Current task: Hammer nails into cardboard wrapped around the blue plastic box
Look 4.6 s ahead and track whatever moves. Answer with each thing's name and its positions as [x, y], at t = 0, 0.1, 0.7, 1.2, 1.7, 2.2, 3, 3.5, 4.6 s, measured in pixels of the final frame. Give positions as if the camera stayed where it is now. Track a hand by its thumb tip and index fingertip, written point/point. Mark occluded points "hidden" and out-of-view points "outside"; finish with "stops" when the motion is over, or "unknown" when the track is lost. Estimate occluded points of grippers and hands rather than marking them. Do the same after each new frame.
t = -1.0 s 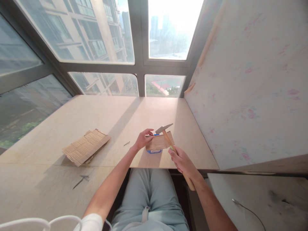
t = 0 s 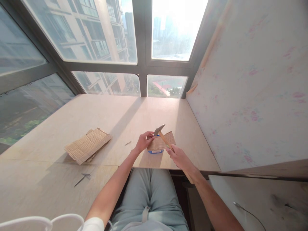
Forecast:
wooden-handled hammer: [172, 150] [172, 150] [171, 150] [175, 144] [173, 148] [170, 149] [173, 147] [175, 148] [170, 150]
left hand: [155, 138]/[154, 134] [155, 138]/[154, 134] [154, 139]/[155, 134] [153, 138]/[155, 134] [151, 136]/[153, 135] [153, 136]/[153, 138] [151, 138]/[153, 139] [151, 139]/[154, 137] [150, 145]/[149, 138]
right hand: [167, 148]/[170, 153] [167, 148]/[169, 153] [166, 149]/[168, 154] [169, 142]/[171, 148] [168, 147]/[171, 153] [165, 148]/[168, 153] [168, 147]/[169, 149] [167, 147]/[169, 150] [164, 149]/[165, 152]

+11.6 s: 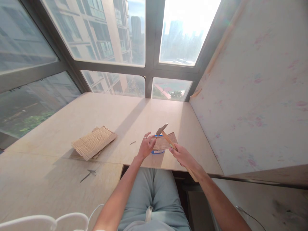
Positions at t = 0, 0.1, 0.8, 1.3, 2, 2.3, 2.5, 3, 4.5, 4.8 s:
wooden-handled hammer: [175, 148] [175, 148] [175, 148] [175, 150] [184, 139] [182, 141] [182, 140] [181, 132] [177, 135] [177, 135]
small cardboard strip: [164, 142] [164, 141] [164, 142] [164, 142] [163, 142] [163, 142] [163, 142] [162, 134] [161, 141] [161, 140]
steel nail: [155, 139] [156, 138] [156, 138] [155, 138] [155, 138] [155, 138] [155, 138] [154, 131] [154, 138] [155, 138]
left hand: [155, 139]/[155, 136] [154, 138]/[155, 136] [156, 137]/[157, 138] [155, 138]/[157, 139] [154, 138]/[155, 139] [154, 138]/[156, 139] [154, 137]/[156, 139] [153, 130]/[154, 133] [153, 139]/[153, 143] [153, 139]/[153, 143]
right hand: [170, 148]/[170, 151] [170, 148]/[171, 151] [170, 148]/[170, 151] [170, 149]/[172, 153] [176, 137]/[179, 137] [174, 138]/[177, 141] [174, 137]/[178, 139] [173, 129]/[177, 130] [171, 134]/[173, 136] [171, 133]/[172, 136]

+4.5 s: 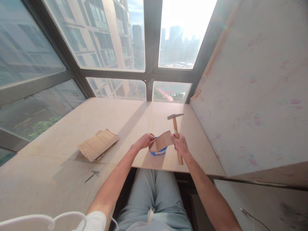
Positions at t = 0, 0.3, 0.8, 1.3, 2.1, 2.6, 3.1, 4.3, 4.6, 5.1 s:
wooden-handled hammer: [177, 136] [176, 136] [176, 136] [177, 136] [177, 136] [178, 136] [181, 138] [182, 142] stops
right hand: [171, 135]/[173, 137] [170, 134]/[172, 137] [170, 134]/[172, 136] [171, 133]/[173, 136] [171, 134]/[173, 136] [172, 134]/[174, 136] [175, 136]/[176, 138] [176, 139]/[178, 141] stops

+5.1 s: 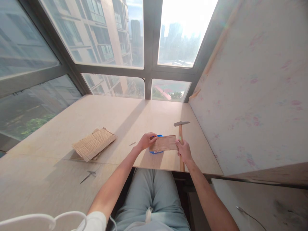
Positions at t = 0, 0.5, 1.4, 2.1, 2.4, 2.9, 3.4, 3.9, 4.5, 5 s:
wooden-handled hammer: [181, 143] [181, 143] [181, 143] [181, 144] [180, 144] [180, 148] [192, 144] [176, 151] [172, 153] [172, 154]
left hand: [158, 138]/[158, 139] [157, 137]/[157, 140] [157, 139]/[158, 140] [154, 144]/[154, 137] [152, 145]/[152, 138] [150, 142]/[152, 137] stops
right hand: [176, 140]/[177, 142] [175, 140]/[177, 143] [175, 140]/[177, 142] [175, 140]/[177, 142] [173, 141]/[177, 142] [174, 142]/[177, 145] [186, 137]/[187, 141] [170, 146]/[172, 150] [166, 150]/[168, 154] [166, 150]/[168, 154]

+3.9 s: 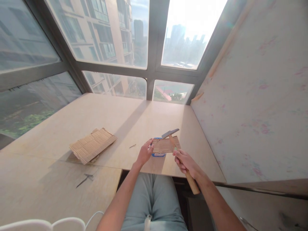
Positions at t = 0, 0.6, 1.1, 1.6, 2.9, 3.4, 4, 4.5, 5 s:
wooden-handled hammer: [179, 157] [175, 159] [175, 159] [178, 160] [188, 149] [193, 154] [191, 157] stops
steel nail: [132, 146] [132, 146] [132, 146] [132, 146] [141, 142] [161, 131] [161, 137] [160, 138] [159, 139]
left hand: [153, 145]/[154, 139] [153, 145]/[155, 139] [153, 145]/[155, 139] [154, 143]/[154, 138] [139, 143]/[139, 138] [163, 132]/[162, 128] [164, 137]/[163, 137] [161, 138]/[163, 138] [159, 139]/[161, 138]
right hand: [173, 151]/[174, 155] [168, 154]/[170, 159] [168, 155]/[170, 159] [171, 156]/[174, 160] [180, 142]/[184, 146] [186, 147]/[188, 151] [185, 150]/[186, 154] stops

